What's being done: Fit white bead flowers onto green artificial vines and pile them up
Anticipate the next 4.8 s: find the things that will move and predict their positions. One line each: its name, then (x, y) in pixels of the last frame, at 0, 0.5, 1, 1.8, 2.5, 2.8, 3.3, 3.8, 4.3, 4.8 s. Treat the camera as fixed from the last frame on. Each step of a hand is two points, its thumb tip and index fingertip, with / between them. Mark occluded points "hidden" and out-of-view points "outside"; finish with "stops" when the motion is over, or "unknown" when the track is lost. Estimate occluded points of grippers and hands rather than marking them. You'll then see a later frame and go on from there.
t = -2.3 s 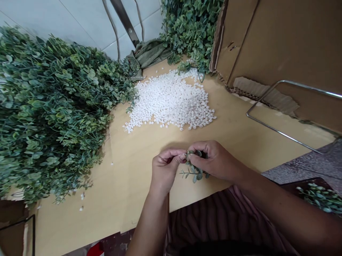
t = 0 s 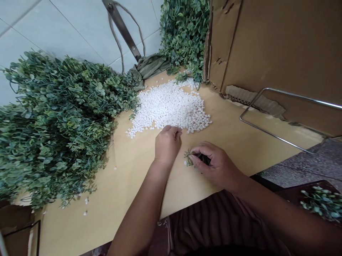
green artificial vine sprig: (193, 158) (193, 159) (194, 160) (194, 160) (195, 161) (194, 161) (196, 158) (196, 176) (193, 164) (191, 158)
white bead flower: hidden (182, 151) (183, 153) (184, 154) (188, 155) (187, 153) hidden hidden hidden hidden
left hand: (179, 134)/(184, 133) (188, 153)/(185, 146) (187, 155)/(185, 151) (188, 155)/(185, 151) (193, 157)/(188, 155) (190, 155)/(187, 151) (195, 160)/(196, 153) (201, 165)/(204, 168) (165, 140)/(170, 135) (164, 132)/(166, 132)
right hand: (193, 155)/(192, 160) (193, 155)/(191, 159) (191, 155)/(191, 161) (193, 156)/(195, 162) (194, 157)/(196, 166) (192, 155)/(193, 163) (200, 156)/(193, 154) (184, 158)/(183, 151) (186, 154)/(184, 150) (187, 149)/(183, 146)

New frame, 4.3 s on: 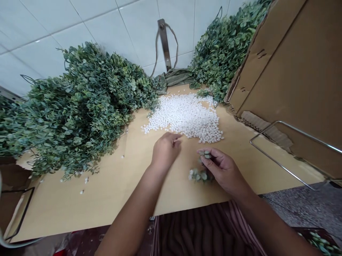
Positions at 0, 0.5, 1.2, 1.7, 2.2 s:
green artificial vine sprig: (203, 169) (201, 164) (193, 171) stops
left hand: (179, 143)/(183, 139) (178, 135)/(180, 136) (193, 160)/(191, 156) stops
right hand: (199, 158)/(196, 155) (201, 155)/(195, 152) (194, 164)/(202, 174) (194, 165)/(199, 174) (194, 164)/(205, 174)

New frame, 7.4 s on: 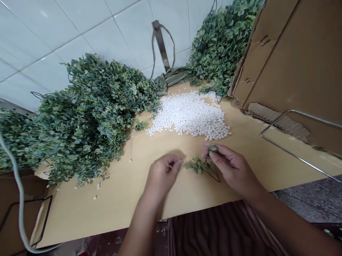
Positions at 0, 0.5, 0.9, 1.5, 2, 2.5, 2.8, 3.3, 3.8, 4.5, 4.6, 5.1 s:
right hand: (208, 153)/(201, 148) (208, 151)/(203, 158) (201, 156)/(202, 164) (198, 159)/(193, 161) (200, 160)/(198, 165) (201, 158)/(200, 166) (201, 159)/(201, 167) (201, 159)/(202, 167) (202, 160)/(203, 167) (200, 158)/(200, 164) (200, 158)/(201, 166) (201, 159)/(202, 167)

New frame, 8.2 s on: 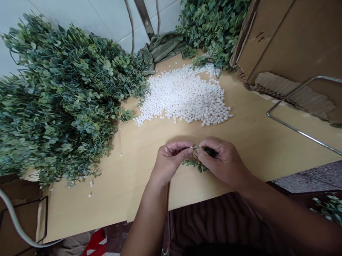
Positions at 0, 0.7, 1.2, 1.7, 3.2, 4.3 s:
left hand: (197, 151)/(193, 147) (197, 151)/(193, 147) (198, 150)/(195, 147) (189, 144)/(190, 146) (195, 147)/(193, 146) (195, 151)/(190, 148)
right hand: (200, 150)/(203, 160) (200, 150)/(204, 159) (199, 150)/(201, 160) (195, 149)/(195, 157) (196, 150)/(197, 159) (194, 152)/(194, 161)

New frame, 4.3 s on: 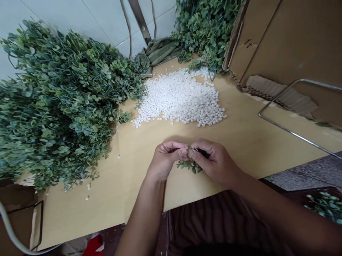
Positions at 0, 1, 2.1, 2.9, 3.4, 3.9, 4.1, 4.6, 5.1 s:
green artificial vine sprig with looped stem: (190, 162) (198, 154) (190, 152) (191, 155) (190, 155) (190, 149) (192, 150) (195, 150) (196, 148)
white bead flower: (187, 148) (194, 138) (177, 161) (182, 156) (182, 148) (180, 138) (183, 142) (185, 151) (182, 145)
white bead flower: hidden hidden hidden hidden hidden hidden (186, 134) (192, 140) (192, 138)
right hand: (190, 151)/(190, 160) (194, 142)/(194, 146) (196, 146)/(192, 143) (194, 149)/(194, 143) (193, 145)/(193, 147) (195, 141)/(193, 145) (194, 144)/(192, 147) (197, 143)/(195, 146) (197, 142)/(195, 146)

